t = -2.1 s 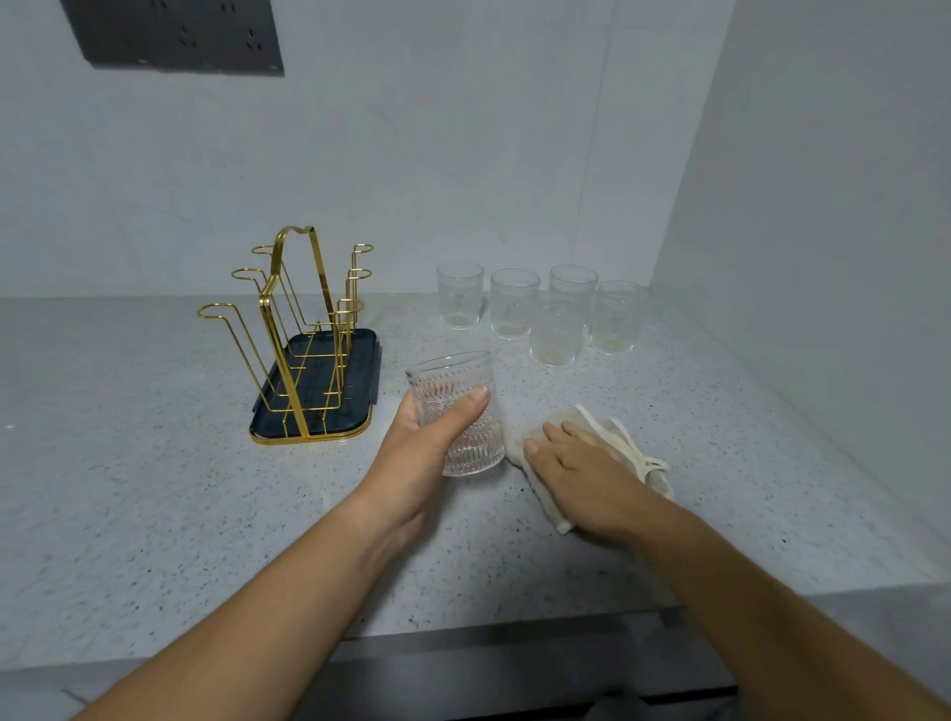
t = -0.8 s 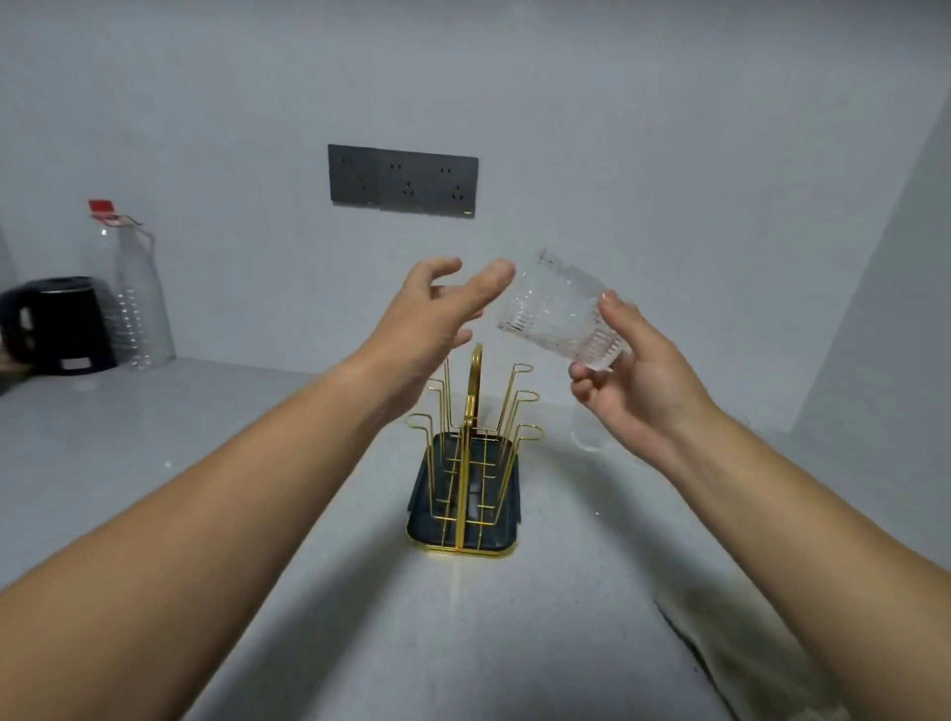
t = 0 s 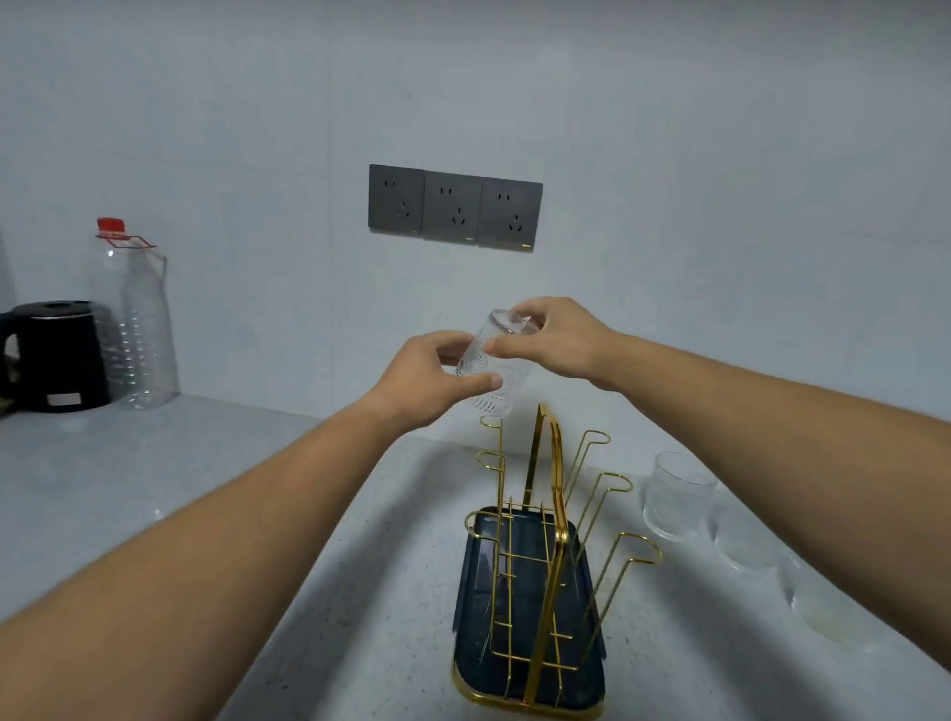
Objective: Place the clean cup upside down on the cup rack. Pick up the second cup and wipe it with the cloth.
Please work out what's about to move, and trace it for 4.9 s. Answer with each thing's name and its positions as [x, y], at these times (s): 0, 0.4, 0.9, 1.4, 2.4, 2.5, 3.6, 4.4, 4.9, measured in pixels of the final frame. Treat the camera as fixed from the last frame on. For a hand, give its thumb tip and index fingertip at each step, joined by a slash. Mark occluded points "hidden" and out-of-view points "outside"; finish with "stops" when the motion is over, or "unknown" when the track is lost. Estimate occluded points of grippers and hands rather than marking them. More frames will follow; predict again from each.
clear patterned glass cup: [498, 361] [492, 399] [489, 432] [491, 451] stops
clear patterned glass cup: [863, 599] [863, 599] [863, 599] [863, 599] [863, 599] [863, 599] [908, 603] outside outside
left hand: [501, 381]/[491, 349] [498, 412]/[493, 389] [500, 452]/[485, 410] [496, 469]/[484, 428] [891, 429]/[851, 399] [948, 503]/[889, 460] outside/[880, 556] outside/[851, 706] outside
right hand: [483, 341]/[505, 311] [474, 378]/[491, 356] [481, 419]/[487, 398] [479, 439]/[489, 416] outside outside outside/[919, 572] outside outside

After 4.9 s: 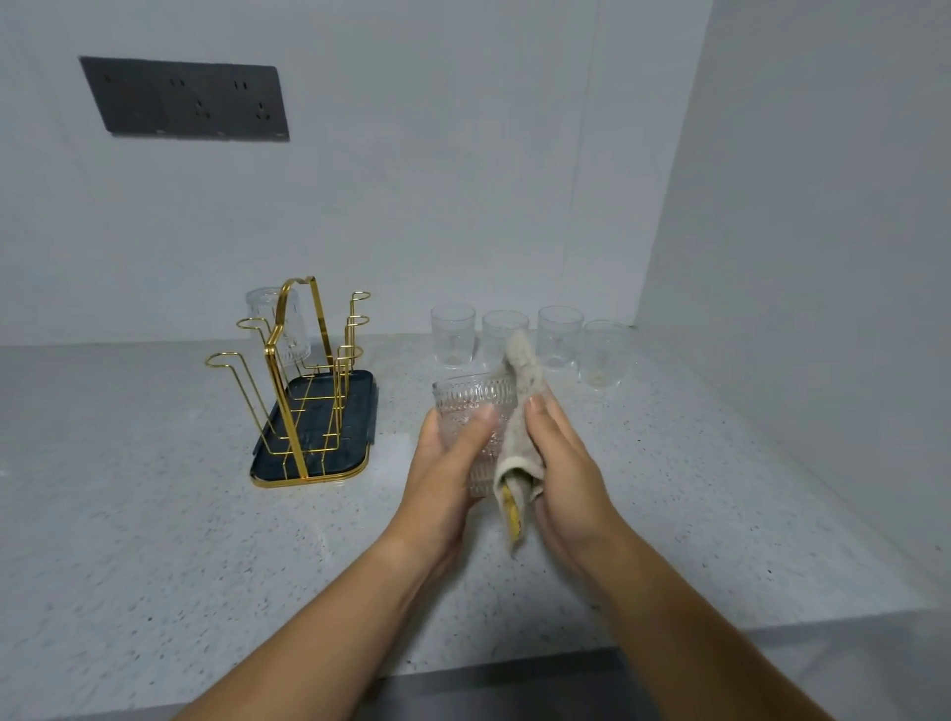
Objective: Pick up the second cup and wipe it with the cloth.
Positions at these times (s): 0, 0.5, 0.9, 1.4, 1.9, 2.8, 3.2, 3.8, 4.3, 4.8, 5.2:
clear patterned glass cup: [477, 431] [497, 434] [495, 430] [492, 417] [489, 407] [498, 407] [506, 418] [506, 419] [527, 415] [526, 417] [519, 417]
grey and yellow cloth: [520, 439] [534, 420] [518, 477] [524, 445] [518, 451] [526, 468] [536, 459] [537, 452] [544, 467] [564, 443] [544, 470]
left hand: [499, 410]/[496, 400] [504, 390]/[507, 402] [494, 397]/[495, 404] [495, 354]/[498, 381] [522, 392]/[498, 395] [550, 384]/[493, 393] [491, 358]/[525, 385] [533, 391]/[516, 399] [516, 372]/[529, 399] [564, 404]/[561, 399] [523, 390]/[516, 401]
right hand: [510, 407]/[500, 371] [546, 383]/[552, 336] [521, 460]/[545, 401] [540, 417]/[547, 369] [532, 416]/[541, 367] [529, 443]/[541, 389] [543, 437]/[551, 383] [540, 421]/[555, 368] [552, 442]/[567, 390] [573, 411]/[579, 370] [539, 461]/[558, 396]

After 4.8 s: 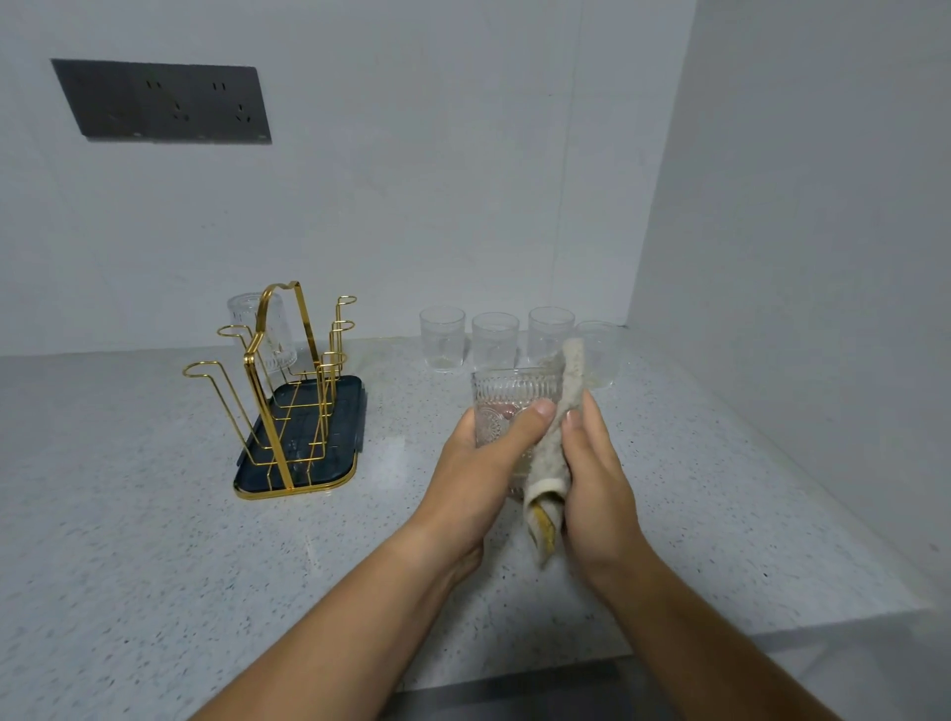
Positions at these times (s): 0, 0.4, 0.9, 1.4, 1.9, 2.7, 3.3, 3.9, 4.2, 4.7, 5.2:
clear patterned glass cup: [514, 424] [507, 423] [497, 418] [501, 415] [518, 432] [477, 457] [481, 464] [506, 469] [507, 463] [497, 467] [498, 467]
grey and yellow cloth: [554, 449] [533, 478] [523, 477] [526, 475] [554, 442] [532, 429] [534, 434] [541, 481] [528, 481] [522, 478] [521, 476]
left hand: [553, 409]/[550, 404] [510, 396]/[505, 406] [519, 395]/[494, 405] [480, 365]/[493, 399] [529, 413]/[534, 402] [486, 427]/[496, 421] [485, 437]/[500, 435] [472, 385]/[502, 427] [471, 403]/[486, 423] [458, 408]/[466, 443] [480, 413]/[499, 443]
right hand: [563, 416]/[568, 374] [528, 469]/[547, 401] [516, 451]/[535, 387] [523, 450]/[552, 386] [564, 392]/[563, 351] [561, 413]/[515, 397] [503, 512]/[488, 485] [527, 572]/[462, 482] [504, 585]/[440, 482] [494, 552]/[462, 503] [487, 565]/[448, 502]

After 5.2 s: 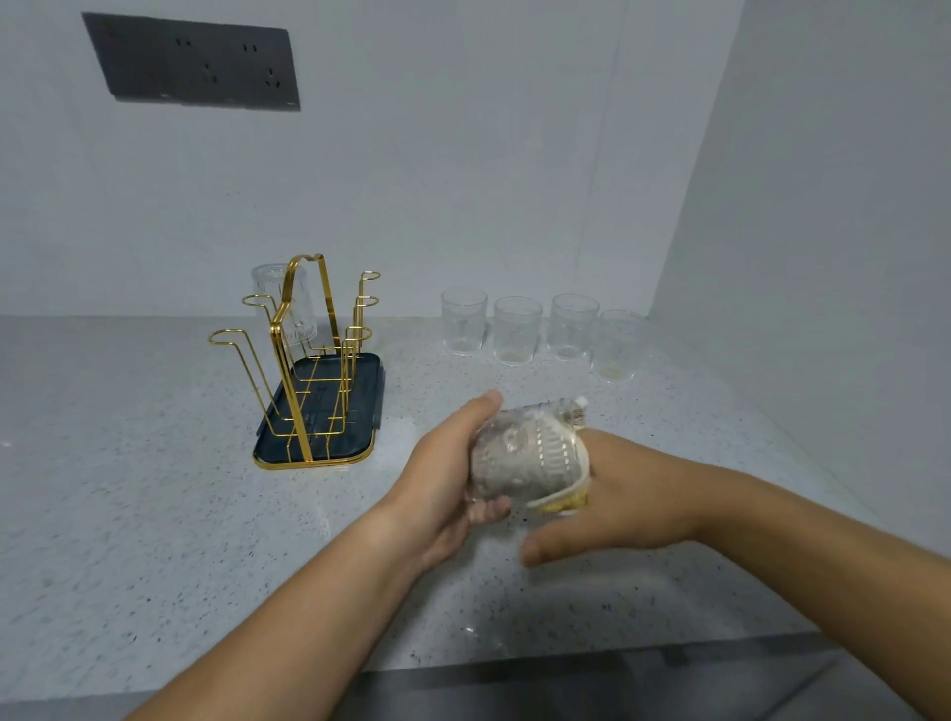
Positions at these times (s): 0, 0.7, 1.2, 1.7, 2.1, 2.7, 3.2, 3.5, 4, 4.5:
clear patterned glass cup: [525, 450] [521, 446] [522, 459] [526, 453] [520, 452] [531, 461] [520, 464] [502, 449] [500, 446] [506, 435]
grey and yellow cloth: [550, 461] [549, 461] [549, 468] [563, 457] [569, 482] [570, 474] [559, 480] [584, 459] [552, 488] [545, 482]
left hand: [509, 395]/[526, 426] [511, 373]/[534, 423] [520, 403]/[535, 439] [511, 396]/[502, 428] [529, 405]/[515, 406] [521, 407]/[515, 424] [506, 404]/[517, 439] [477, 394]/[491, 423] [469, 391]/[496, 415] [465, 381]/[471, 408]
right hand: [512, 548]/[474, 483] [521, 572]/[470, 474] [498, 515]/[478, 496] [502, 477]/[495, 497] [550, 445]/[494, 457] [518, 549]/[487, 479] [510, 557]/[509, 511] [540, 538]/[538, 440] [633, 394]/[527, 444] [540, 447]/[532, 458]

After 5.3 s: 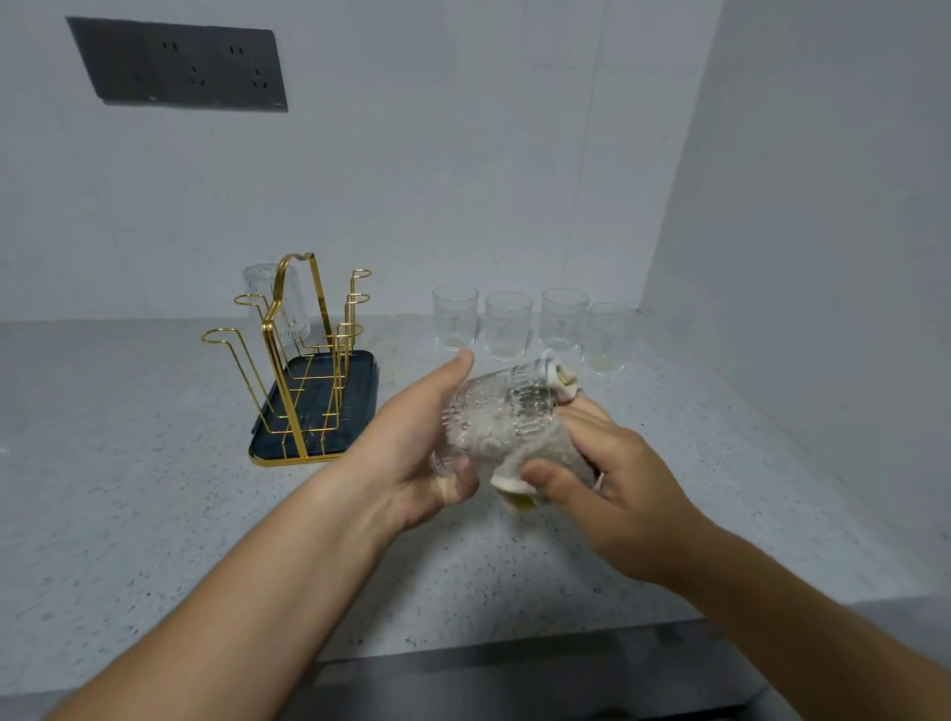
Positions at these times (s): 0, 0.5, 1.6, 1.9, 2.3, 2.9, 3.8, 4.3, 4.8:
clear patterned glass cup: [498, 415] [506, 416] [499, 414] [499, 435] [505, 426] [522, 441] [455, 362] [472, 369] [470, 383]
grey and yellow cloth: [538, 449] [538, 453] [545, 453] [539, 467] [539, 467] [577, 408] [503, 468] [526, 478] [524, 478]
left hand: [482, 352]/[509, 393] [498, 361]/[517, 399] [512, 394]/[495, 391] [499, 387]/[542, 456] [499, 388]/[517, 426] [542, 440]/[555, 435] [508, 365]/[477, 336] [525, 374]/[476, 336] [517, 389]/[477, 358]
right hand: [521, 455]/[520, 471] [515, 458]/[527, 479] [562, 389]/[519, 415] [535, 439]/[519, 451] [540, 428]/[521, 450] [568, 373]/[573, 421] [546, 406]/[506, 391] [565, 411]/[520, 414] [561, 416]/[518, 411]

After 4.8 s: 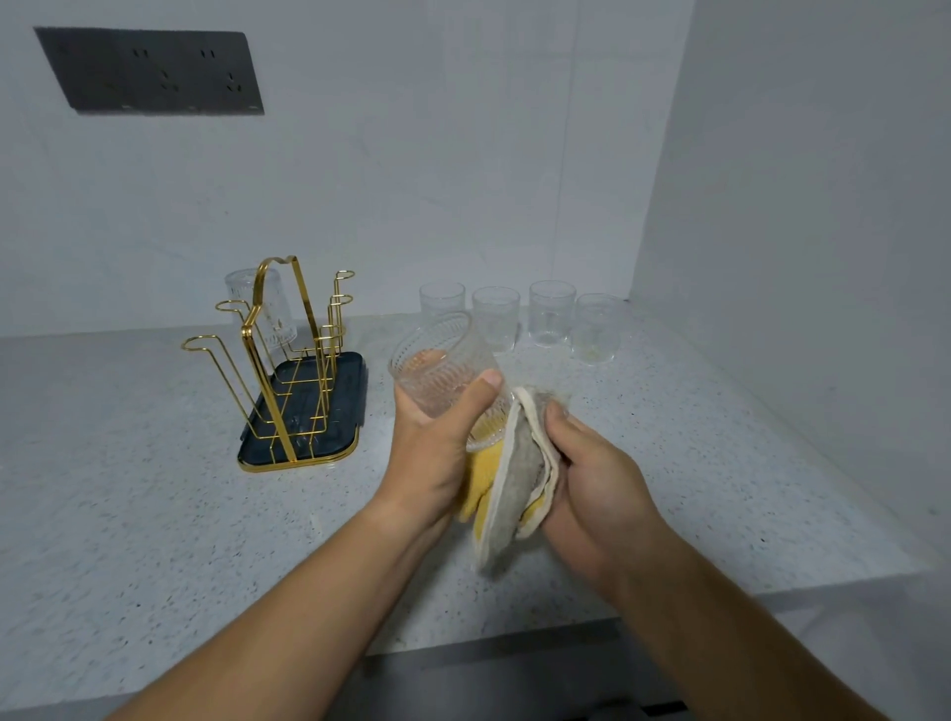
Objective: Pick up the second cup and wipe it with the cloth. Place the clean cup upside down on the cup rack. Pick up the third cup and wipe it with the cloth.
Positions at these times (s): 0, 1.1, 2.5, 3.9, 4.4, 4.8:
clear patterned glass cup: [452, 381] [454, 414] [364, 238] [347, 304] stops
grey and yellow cloth: [511, 473] [614, 451] stops
left hand: [498, 384]/[459, 355] [500, 413]/[467, 379] [318, 158]/[321, 203] [317, 211]/[311, 245] [474, 233]/[457, 231] [569, 342]/[549, 329]
right hand: [544, 410]/[502, 406] [556, 417]/[559, 408] [341, 242]/[380, 202] [336, 312]/[349, 252] [537, 302]/[537, 290] [623, 334]/[645, 319]

